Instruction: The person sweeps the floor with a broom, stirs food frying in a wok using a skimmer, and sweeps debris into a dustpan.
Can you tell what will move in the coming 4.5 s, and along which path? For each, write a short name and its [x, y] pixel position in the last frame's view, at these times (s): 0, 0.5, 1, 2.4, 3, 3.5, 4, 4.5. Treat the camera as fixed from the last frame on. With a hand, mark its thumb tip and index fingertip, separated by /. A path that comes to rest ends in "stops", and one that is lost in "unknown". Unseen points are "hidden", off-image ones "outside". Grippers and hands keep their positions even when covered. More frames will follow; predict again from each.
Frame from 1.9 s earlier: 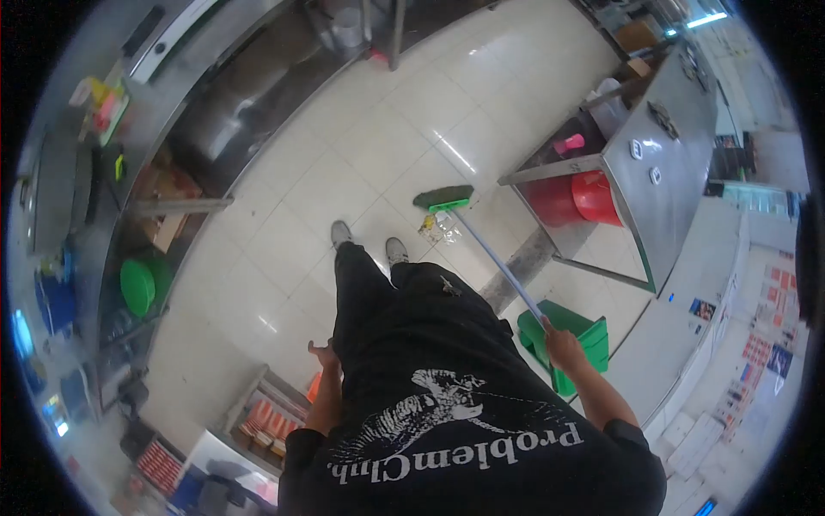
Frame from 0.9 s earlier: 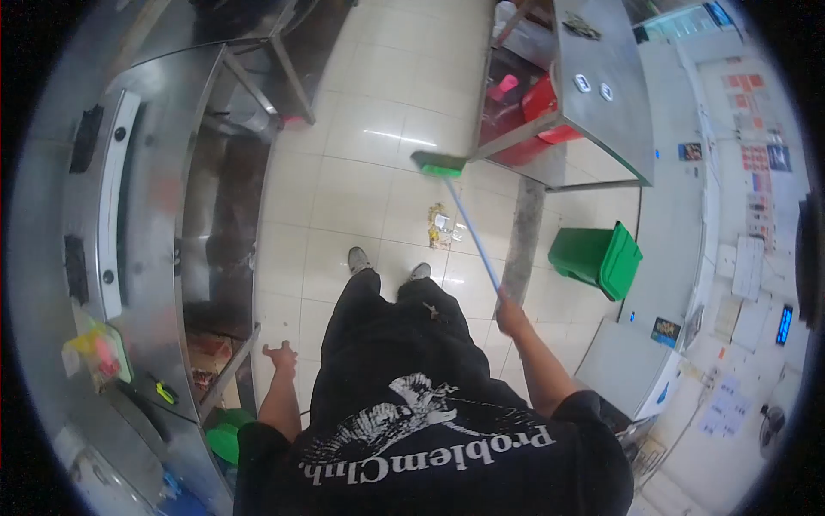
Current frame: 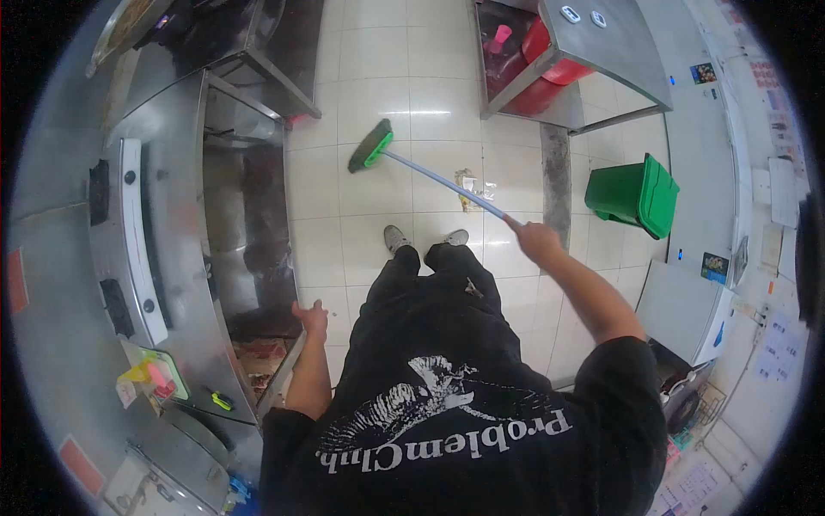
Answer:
green broom with pale blue handle: [423, 170] [518, 208] [417, 125] [655, 171] [608, 74] [612, 35] hidden hidden
left hand: [321, 304]/[297, 302] [339, 308]/[318, 307] [321, 279]/[295, 279] [394, 205]/[367, 188] [340, 97]/[313, 95] [367, 48]/[346, 50] outside outside/[336, 5]
right hand: [525, 234]/[508, 215] [617, 289]/[607, 271] [494, 184]/[483, 168] [694, 199]/[685, 191] [637, 52]/[640, 55] [607, 29]/[603, 21] outside unknown

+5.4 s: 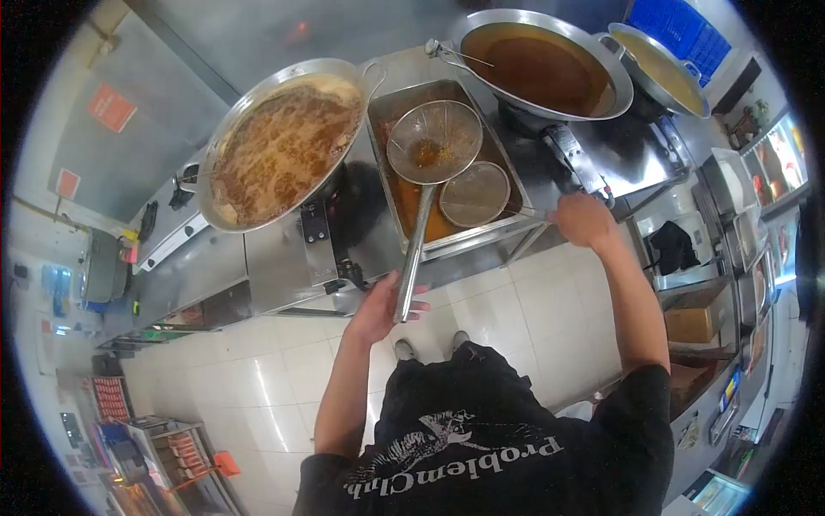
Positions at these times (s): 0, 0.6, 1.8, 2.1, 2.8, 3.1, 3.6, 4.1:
large wire strainer with thick steel handle: [429, 178] [396, 186] [383, 213] [386, 212] [393, 218] [398, 216] [424, 200] [441, 200]
small fine-mesh skimmer with thin handle: [490, 200] [485, 153] [445, 132] [425, 103] [438, 126] [444, 136] [441, 140] [457, 129]
left hand: [398, 273]/[414, 275] [362, 301]/[383, 286] [370, 336]/[377, 321] [379, 332]/[385, 321] [389, 337]/[391, 330] [392, 343]/[395, 337] [430, 345]/[429, 344] [445, 314]/[439, 322]
right hand: [553, 221]/[570, 217] [536, 224]/[540, 208] [514, 179]/[502, 154] [509, 171]/[494, 140] [519, 172]/[505, 147] [523, 191]/[508, 165] [532, 223]/[518, 184] [535, 240]/[532, 201]

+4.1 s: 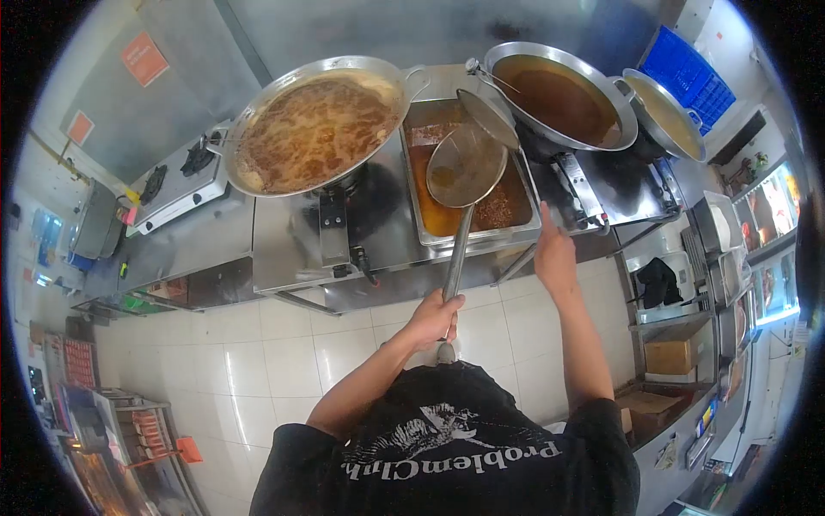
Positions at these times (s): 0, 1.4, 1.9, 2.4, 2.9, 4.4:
small fine-mesh skimmer with thin handle: [500, 133] [369, 104] [311, 151] [315, 135] [327, 110] [339, 79]
left hand: [463, 297]/[456, 305] [329, 296]/[332, 294] [334, 269]/[337, 281] [335, 270]/[332, 281] [336, 270]/[334, 277] [311, 369]/[307, 369]
right hand: [547, 239]/[549, 205] [378, 131]/[389, 130] [332, 141]/[343, 148] [354, 124]/[355, 131] [383, 120]/[390, 120] [407, 98]/[403, 86]

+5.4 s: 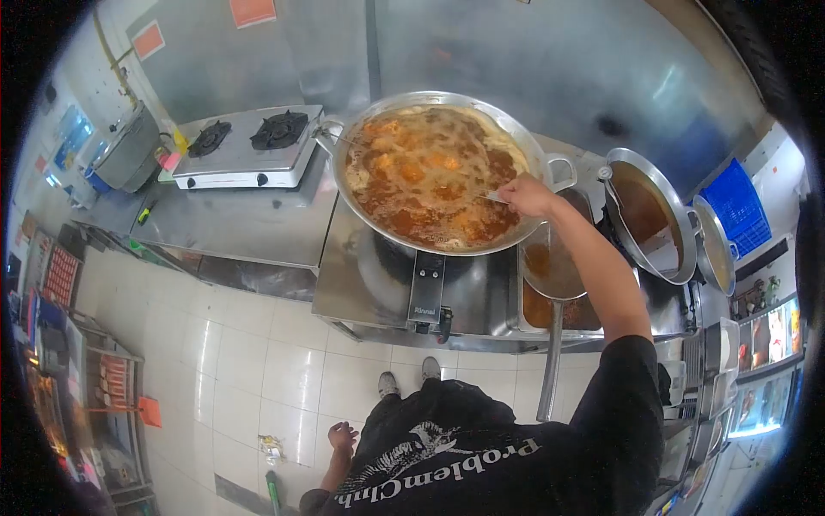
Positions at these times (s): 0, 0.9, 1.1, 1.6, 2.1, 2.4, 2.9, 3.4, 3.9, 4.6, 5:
small fine-mesh skimmer with thin handle: [480, 195] [498, 155] [504, 157] [532, 152] [527, 217] [487, 204] [478, 186] [499, 174] [512, 169] [527, 157] [535, 168]
left hand: [346, 421]/[343, 420] [348, 418]/[346, 416] [346, 413]/[345, 412] [346, 403]/[345, 403] [347, 413]/[348, 412] [346, 419]/[350, 423] [342, 415]/[342, 416] [343, 414]/[345, 417] [370, 368]/[365, 362] [427, 329]/[423, 333] [431, 327]/[429, 333]
right hand: [501, 199]/[503, 203] [561, 194]/[562, 197] [570, 210]/[570, 202] [598, 215]/[596, 202] [541, 216]/[543, 217] [515, 213]/[523, 218] [516, 198]/[515, 203] [565, 216]/[568, 223] [587, 246]/[585, 229] [585, 255]/[587, 239] [584, 259]/[576, 265]

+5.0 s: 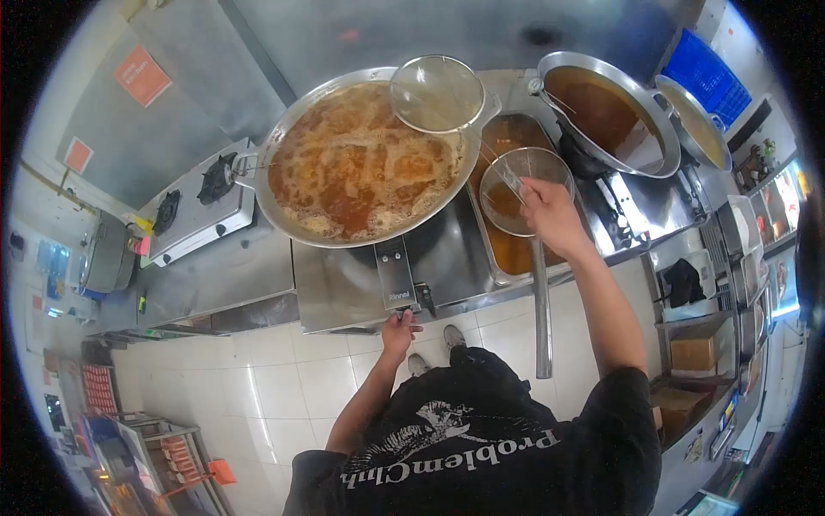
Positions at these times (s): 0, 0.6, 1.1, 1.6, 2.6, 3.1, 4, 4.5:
large wire strainer with thick steel handle: [534, 231] [534, 231] [534, 231] [534, 231] [534, 219] [510, 252] stops
small fine-mesh skimmer with thin handle: [455, 111] [508, 144] [523, 198] [522, 206] [518, 203] [518, 203] hidden hidden
left hand: [408, 309]/[411, 314] [417, 310]/[414, 317] [421, 311]/[416, 318] [422, 309]/[417, 320] [386, 384]/[385, 385] [371, 409]/[372, 409] [332, 450]/[339, 453] [251, 420]/[259, 421]
right hand: [524, 192]/[518, 202] [616, 242]/[601, 234] [585, 252]/[578, 250] [582, 252]/[582, 268] [538, 306]/[534, 300] [567, 302]/[550, 304] [367, 386]/[369, 390] [333, 370]/[331, 376]

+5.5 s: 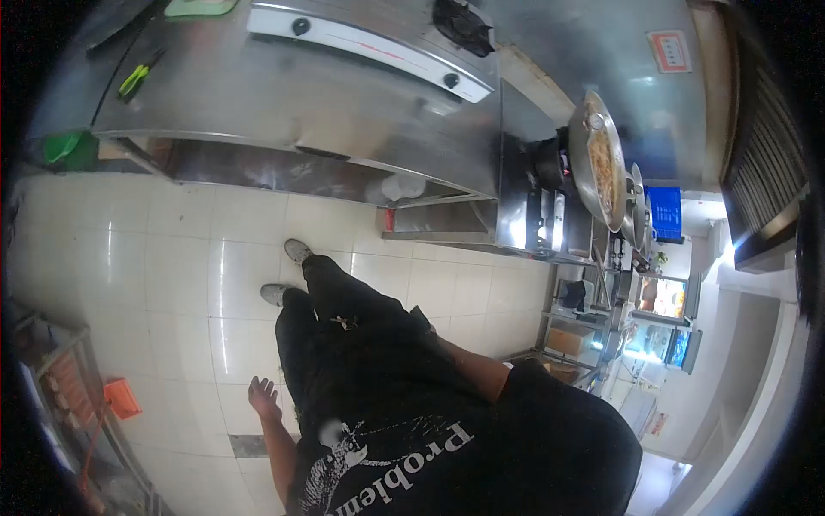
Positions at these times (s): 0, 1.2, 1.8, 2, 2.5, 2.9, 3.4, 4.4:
orange long-handled dustpan: [119, 399] [119, 399] [119, 399] [119, 399] [119, 399] [135, 484] outside [335, 461]
left hand: [253, 380]/[255, 377] [113, 495]/[113, 489] [324, 352]/[326, 339] [309, 394]/[306, 384] [258, 459]/[261, 450] [212, 461]/[217, 448] [201, 511]/[205, 498] [293, 482]/[287, 479]
right hand: [404, 333]/[403, 331] [129, 291]/[136, 285] [160, 390]/[157, 380] [140, 409]/[135, 401] unknown

